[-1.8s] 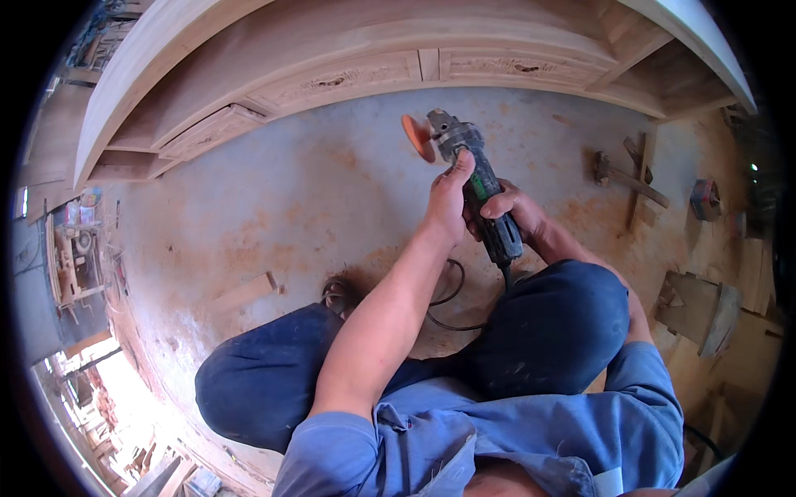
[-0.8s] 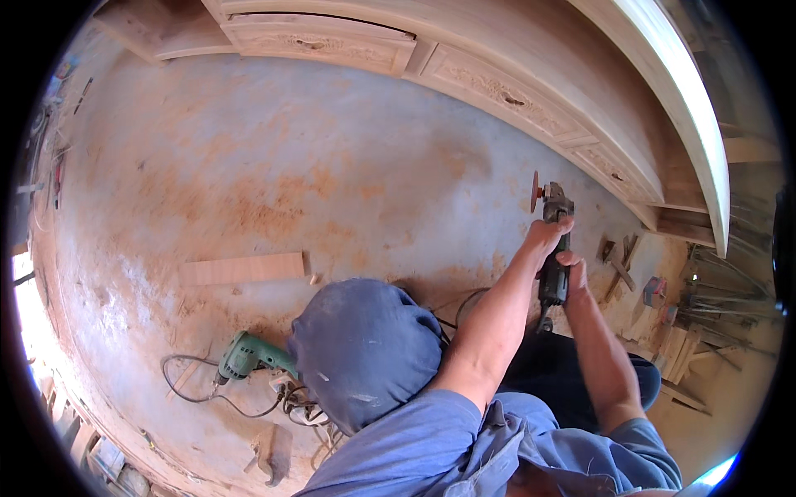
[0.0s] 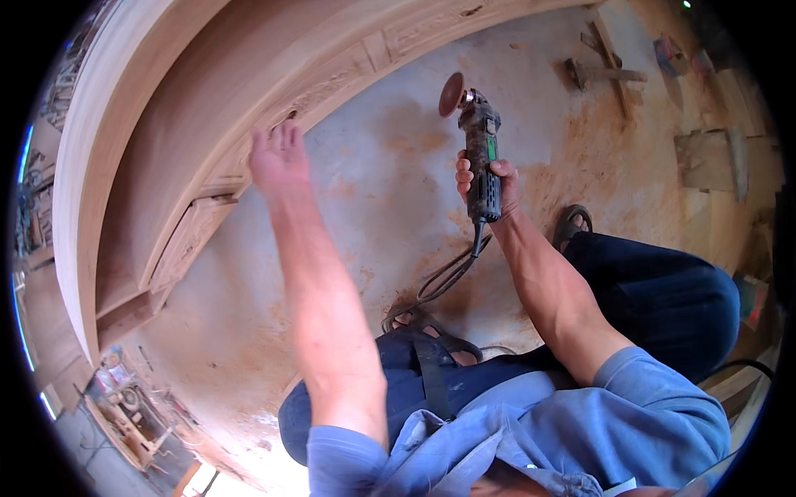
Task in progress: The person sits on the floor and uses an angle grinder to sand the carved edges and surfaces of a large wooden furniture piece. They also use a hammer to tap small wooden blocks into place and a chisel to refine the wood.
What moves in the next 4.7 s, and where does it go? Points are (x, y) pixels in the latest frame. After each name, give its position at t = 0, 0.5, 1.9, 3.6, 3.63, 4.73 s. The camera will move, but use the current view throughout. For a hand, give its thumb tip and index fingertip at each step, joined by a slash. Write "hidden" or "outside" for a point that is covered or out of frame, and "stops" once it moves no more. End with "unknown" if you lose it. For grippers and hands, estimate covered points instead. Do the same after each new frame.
angle grinder with sanding disc: (481, 149) (478, 156) (507, 96) (455, 134) (458, 131) (459, 143)
carved wooden drawer: (296, 114) (275, 118) (295, 143) stops
left hand: (255, 132)/(264, 129) (234, 133)/(243, 137) (487, 87)/(510, 91) (461, 113)/(462, 128) (462, 113)/(464, 128) (442, 124)/(459, 138)
right hand: (498, 166)/(464, 155) (497, 176)/(460, 165) (519, 111)/(502, 127) (476, 155)/(452, 160) (476, 154)/(453, 159) (472, 178)/(446, 173)

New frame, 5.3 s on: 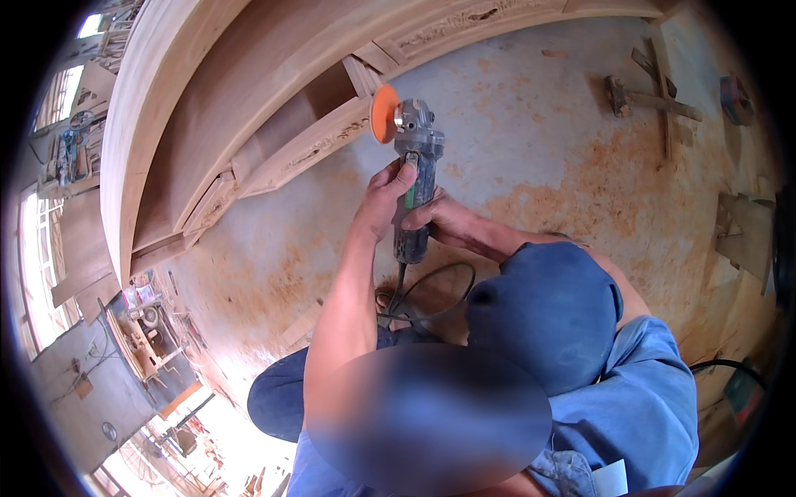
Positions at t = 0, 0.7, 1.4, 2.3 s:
angle grinder with sanding disc: (415, 176) (494, 161) (528, 180) (547, 173)
left hand: (410, 163)/(421, 162) (343, 159)/(336, 153) (331, 133)/(328, 125) (154, 160)/(120, 153)
right hand: (407, 224)/(394, 196) (501, 203)/(481, 169) (547, 207)/(514, 189) (559, 274)/(551, 265)

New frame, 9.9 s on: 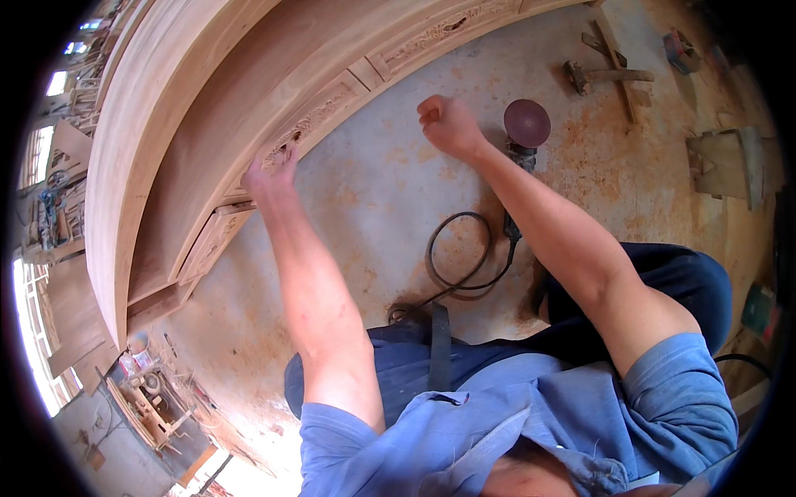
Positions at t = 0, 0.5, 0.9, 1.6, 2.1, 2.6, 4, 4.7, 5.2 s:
carved wooden drawer: (291, 137) (297, 141) (302, 122) (268, 86) stops
wooden-handled hammer: (606, 76) (606, 76) (606, 76) (605, 71) (597, 97) (370, 95) (289, 121) (303, 126) (306, 131)
left hand: (252, 155)/(261, 148) (264, 162)/(268, 157) (267, 151)/(276, 141) (312, 105)/(281, 88) (326, 92)/(305, 48) (259, 166)/(244, 129) (253, 186)/(245, 131) stops
right hand: (428, 123)/(419, 114) (478, 88)/(473, 80) (567, 80)/(568, 74) (608, 86)/(605, 65) (601, 113)/(596, 95) (424, 88)/(421, 96) (339, 102)/(329, 103) (350, 106)/(343, 111) (344, 109)/(342, 113)

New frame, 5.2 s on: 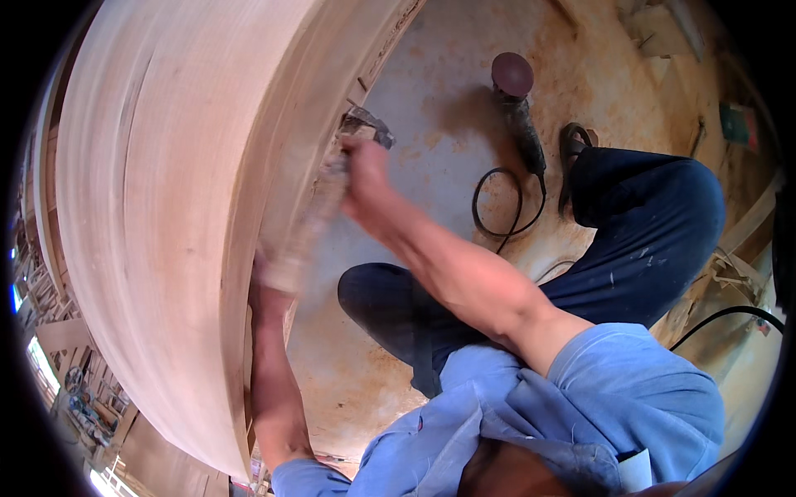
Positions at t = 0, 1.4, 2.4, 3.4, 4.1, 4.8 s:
carved wooden drawer: (321, 168) hidden (331, 230) (312, 204) stops
wooden-handled hammer: (330, 186) (434, 183) (431, 184) (431, 184) (436, 176) (398, 147)
left hand: (295, 260)/(249, 226) (297, 249)/(260, 233) (264, 262)/(251, 254) (268, 229)/(254, 215) (252, 255)/(249, 236) (432, 299)/(416, 302)
right hand: (345, 142)/(345, 147) (403, 168)/(405, 171) (339, 239)/(330, 226) (469, 142)/(468, 148) (438, 178)/(417, 154) (443, 154)/(443, 148)

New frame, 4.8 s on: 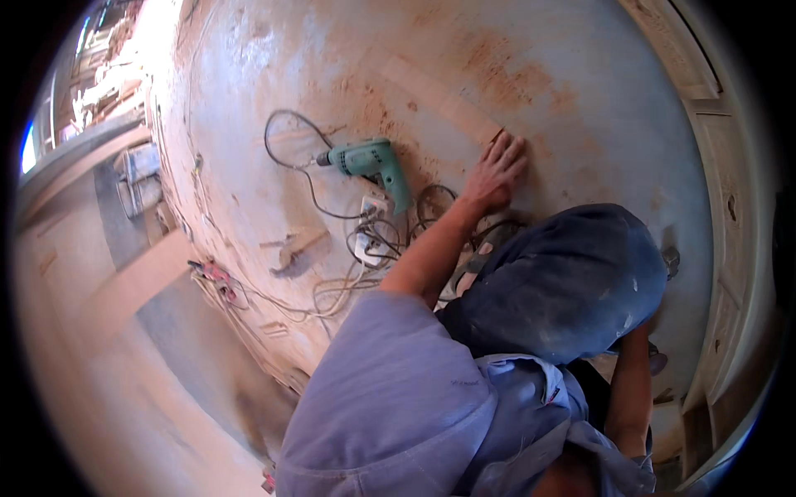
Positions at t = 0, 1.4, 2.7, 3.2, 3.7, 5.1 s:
wooden-handled hammer: (668, 267) (691, 395) (623, 400) stops
small wooden block: hidden hidden (574, 461) (574, 461) (574, 458) (604, 457)
right hand: (628, 284)/(629, 286) (679, 386)/(683, 382) (607, 372)/(604, 373) (571, 426)/(564, 430) (565, 443)/(564, 440) (588, 433)/(591, 441)

